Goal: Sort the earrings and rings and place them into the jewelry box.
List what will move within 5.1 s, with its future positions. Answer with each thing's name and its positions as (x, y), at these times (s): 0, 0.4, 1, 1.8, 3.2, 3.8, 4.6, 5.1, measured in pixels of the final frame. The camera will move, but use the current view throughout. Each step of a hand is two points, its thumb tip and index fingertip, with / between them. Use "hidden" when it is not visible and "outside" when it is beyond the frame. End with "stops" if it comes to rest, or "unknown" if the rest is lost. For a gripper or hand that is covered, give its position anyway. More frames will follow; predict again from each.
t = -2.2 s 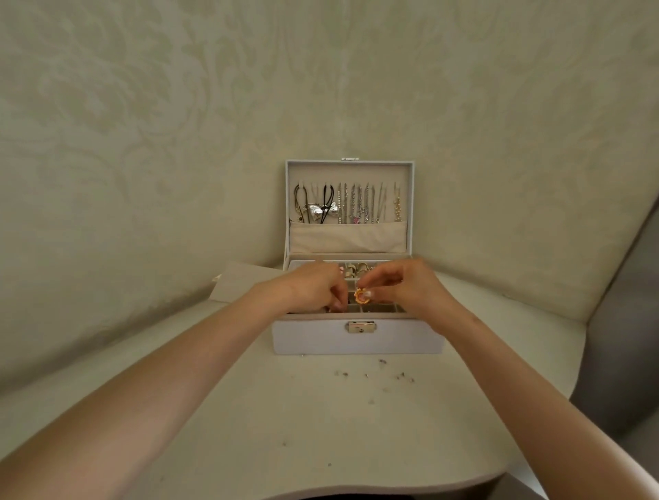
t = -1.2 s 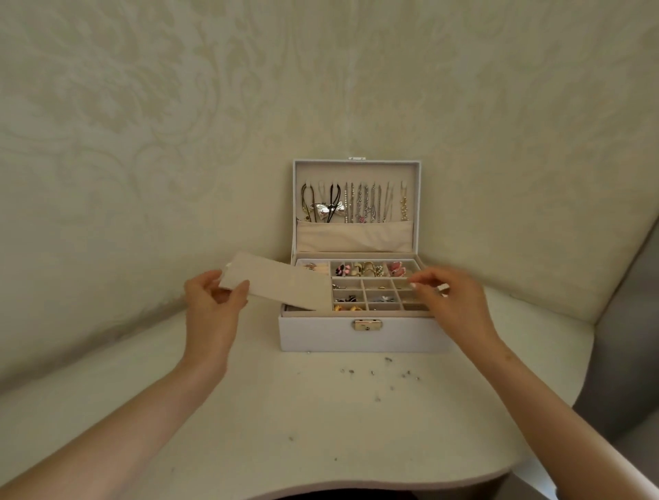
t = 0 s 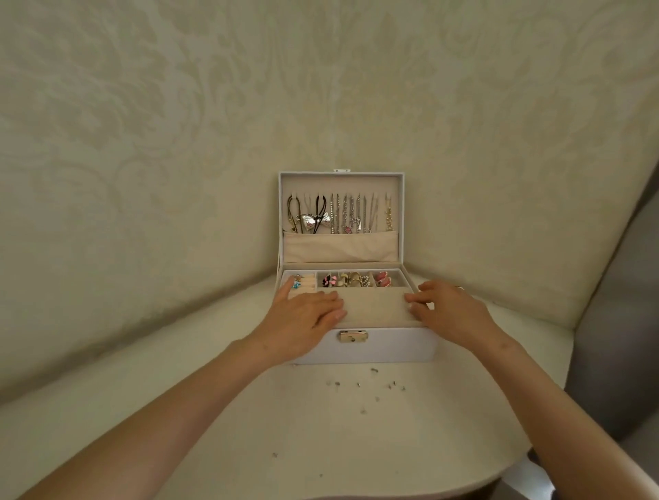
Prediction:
bunch of small silver stud earrings: (373, 385) (373, 385) (346, 384) (359, 391) (346, 385) (345, 381) (352, 347) (358, 302)
left hand: (340, 308)/(349, 296) (302, 340)/(313, 335) (351, 392)/(351, 359) (297, 454)/(293, 398) (348, 382)/(346, 379) (338, 391)/(336, 394) (344, 349)/(343, 352) (348, 302)/(354, 301)
right hand: (412, 299)/(403, 295) (420, 327)/(405, 323) (352, 379)/(338, 349) (387, 422)/(369, 372) (344, 391)/(344, 384) (354, 387)/(352, 391) (360, 354)/(356, 355) (365, 299)/(359, 300)

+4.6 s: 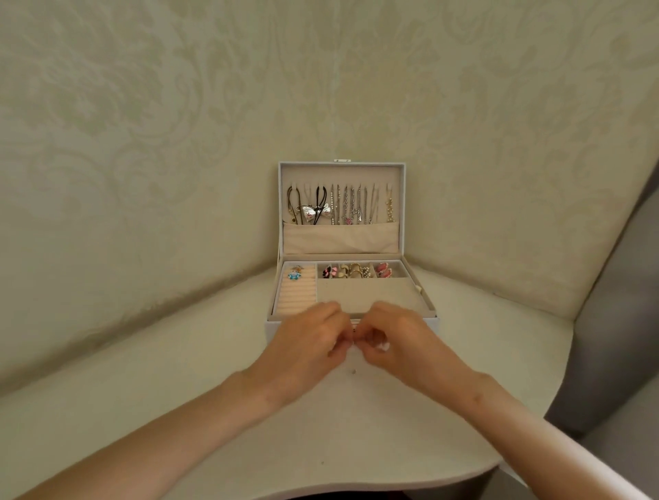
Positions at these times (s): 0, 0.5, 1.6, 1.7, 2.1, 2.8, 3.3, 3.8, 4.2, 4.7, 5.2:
white jewelry box: (345, 263) (345, 263) (345, 263) (345, 263) (345, 263) (346, 262) (348, 286) (349, 308) stops
bunch of small silver stud earrings: (353, 337) (359, 293) (374, 359) stops
small silver stud earring: (353, 371) (353, 371) (339, 380) (343, 372) (345, 295) (340, 301) (340, 301) (340, 301) (346, 350) (319, 330) (329, 332)
small silver stud earring: hidden hidden hidden hidden hidden hidden hidden hidden (368, 354) (351, 331) (345, 325)
left hand: (345, 340)/(345, 343) (349, 293)/(355, 292) (341, 378)/(331, 378) (344, 370)/(333, 370) (345, 291)/(345, 294) (307, 332)/(295, 318) (302, 374)/(290, 360) (350, 383)/(345, 357) (355, 353)/(343, 348) (320, 328)/(319, 326) (331, 332)/(330, 329)
right hand: (361, 345)/(357, 345) (366, 290)/(360, 291) (347, 370)/(352, 371) (348, 370)/(353, 371) (375, 283)/(382, 283) (417, 284)/(417, 283) (434, 320)/(431, 316) (400, 360)/(393, 339) (365, 354)/(362, 340) (350, 336)/(355, 334) (348, 327)/(334, 323)

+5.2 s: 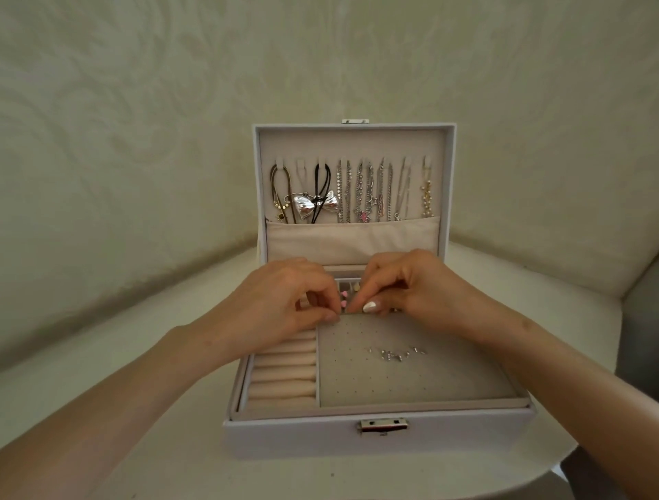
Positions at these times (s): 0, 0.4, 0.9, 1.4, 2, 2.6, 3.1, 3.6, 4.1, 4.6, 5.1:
small silver stud earring: (358, 310) (355, 313) (348, 317) (346, 320) (347, 324) (347, 324) (347, 324) (347, 324) (347, 324) hidden hidden
star-shaped stud earring: hidden hidden hidden hidden (369, 350) (363, 349) (368, 296) (379, 298) (378, 303) (367, 313) (366, 313)
left hand: (341, 318)/(340, 315) (341, 322)/(339, 317) (339, 321)/(332, 320) (325, 324)/(341, 316) (302, 268)/(319, 260) (319, 281)/(323, 285) (343, 280)/(344, 270) (380, 309)/(372, 294) (383, 303)/(374, 299) (377, 317)/(371, 311) (372, 318)/(367, 312)
right hand: (362, 312)/(344, 307) (359, 318)/(348, 287) (346, 318)/(336, 287) (345, 318)/(333, 295) (367, 318)/(340, 296) (352, 353)/(361, 346) (368, 305)/(369, 298) (380, 309)/(387, 285) (375, 313)/(382, 282) (382, 349)/(384, 336) (387, 345)/(378, 335)

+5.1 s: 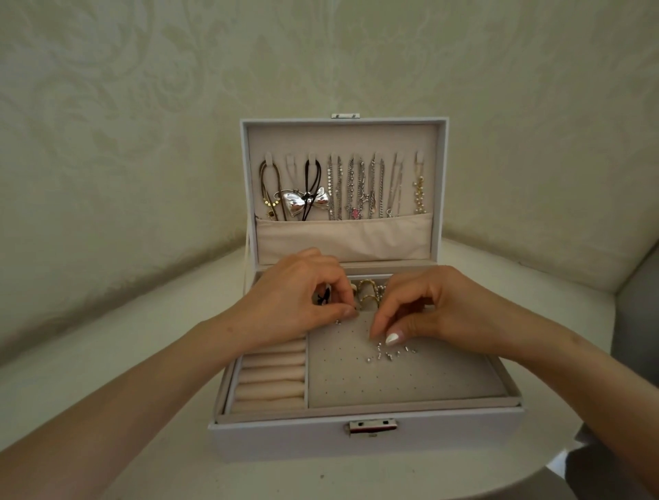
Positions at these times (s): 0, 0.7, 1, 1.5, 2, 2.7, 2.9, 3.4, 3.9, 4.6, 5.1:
tiny crystal stud earring: (369, 359) (369, 359) (369, 359) (369, 359) (369, 359) (369, 359) (366, 360) (368, 356) (382, 318) (379, 299) (358, 306)
left hand: (363, 316)/(358, 310) (359, 322)/(345, 326) (354, 305)/(355, 301) (362, 319)/(369, 301) (388, 321)/(375, 313) (356, 322)/(364, 295) (354, 321)/(363, 294) (341, 316)/(338, 303) (357, 322)/(357, 301) (361, 323)/(361, 306) (359, 318)/(353, 315)
right hand: (378, 344)/(368, 334) (374, 334)/(365, 338) (365, 347)/(364, 345) (377, 329)/(376, 325) (375, 322)/(371, 318) (370, 366)/(364, 344) (358, 371)/(357, 353) (357, 365)/(366, 349) (376, 329)/(385, 323) (378, 301)/(379, 303) (358, 307)/(356, 302)

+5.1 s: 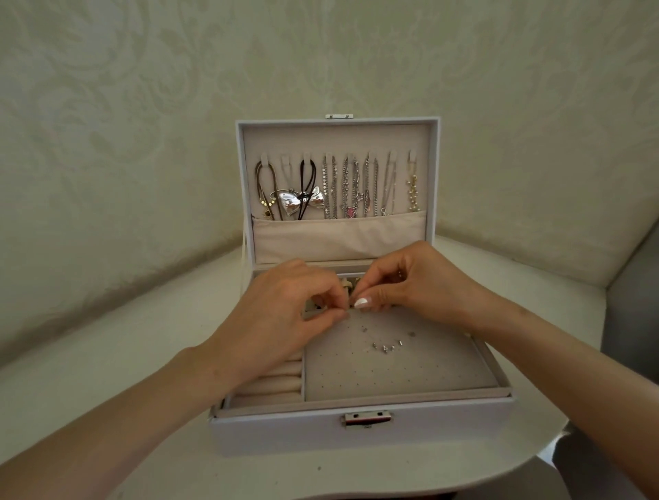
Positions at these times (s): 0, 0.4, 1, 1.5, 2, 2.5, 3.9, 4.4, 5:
left hand: (354, 314)/(348, 311) (346, 309)/(342, 309) (345, 318)/(339, 316) (349, 308)/(351, 310) (356, 317)/(345, 315) (360, 325)/(346, 323) (322, 273)/(324, 266) (320, 275)/(324, 267) (352, 300)/(347, 297)
right hand: (353, 303)/(351, 299) (361, 312)/(354, 290) (367, 317)/(350, 302) (351, 336)/(354, 326) (363, 322)/(368, 318) (375, 316)/(372, 307) (364, 311)/(349, 294) (363, 317)/(349, 300) (397, 313)/(361, 290)

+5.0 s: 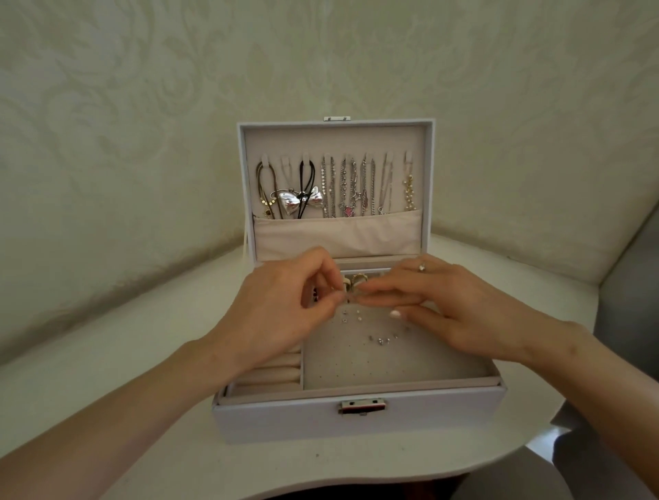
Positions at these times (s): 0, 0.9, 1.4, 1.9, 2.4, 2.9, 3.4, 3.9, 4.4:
small sparkly stud earring: (392, 337) (391, 337) (385, 327) (388, 308) (390, 307) (379, 302) (401, 300) (406, 296) (392, 292)
left hand: (349, 295)/(344, 292) (344, 302)/(347, 288) (353, 306)/(351, 296) (331, 290)/(331, 284) (317, 283)/(314, 281) (331, 290)/(331, 291) (385, 308)/(377, 302) (378, 313)/(373, 307) (391, 307)/(390, 268)
right hand: (393, 307)/(358, 286) (387, 343)/(387, 337) (384, 331)/(383, 326) (392, 311)/(387, 309) (391, 311)/(384, 308) (381, 307)/(373, 302) (401, 307)/(398, 283) (401, 307)/(400, 268) (392, 293)/(386, 242)

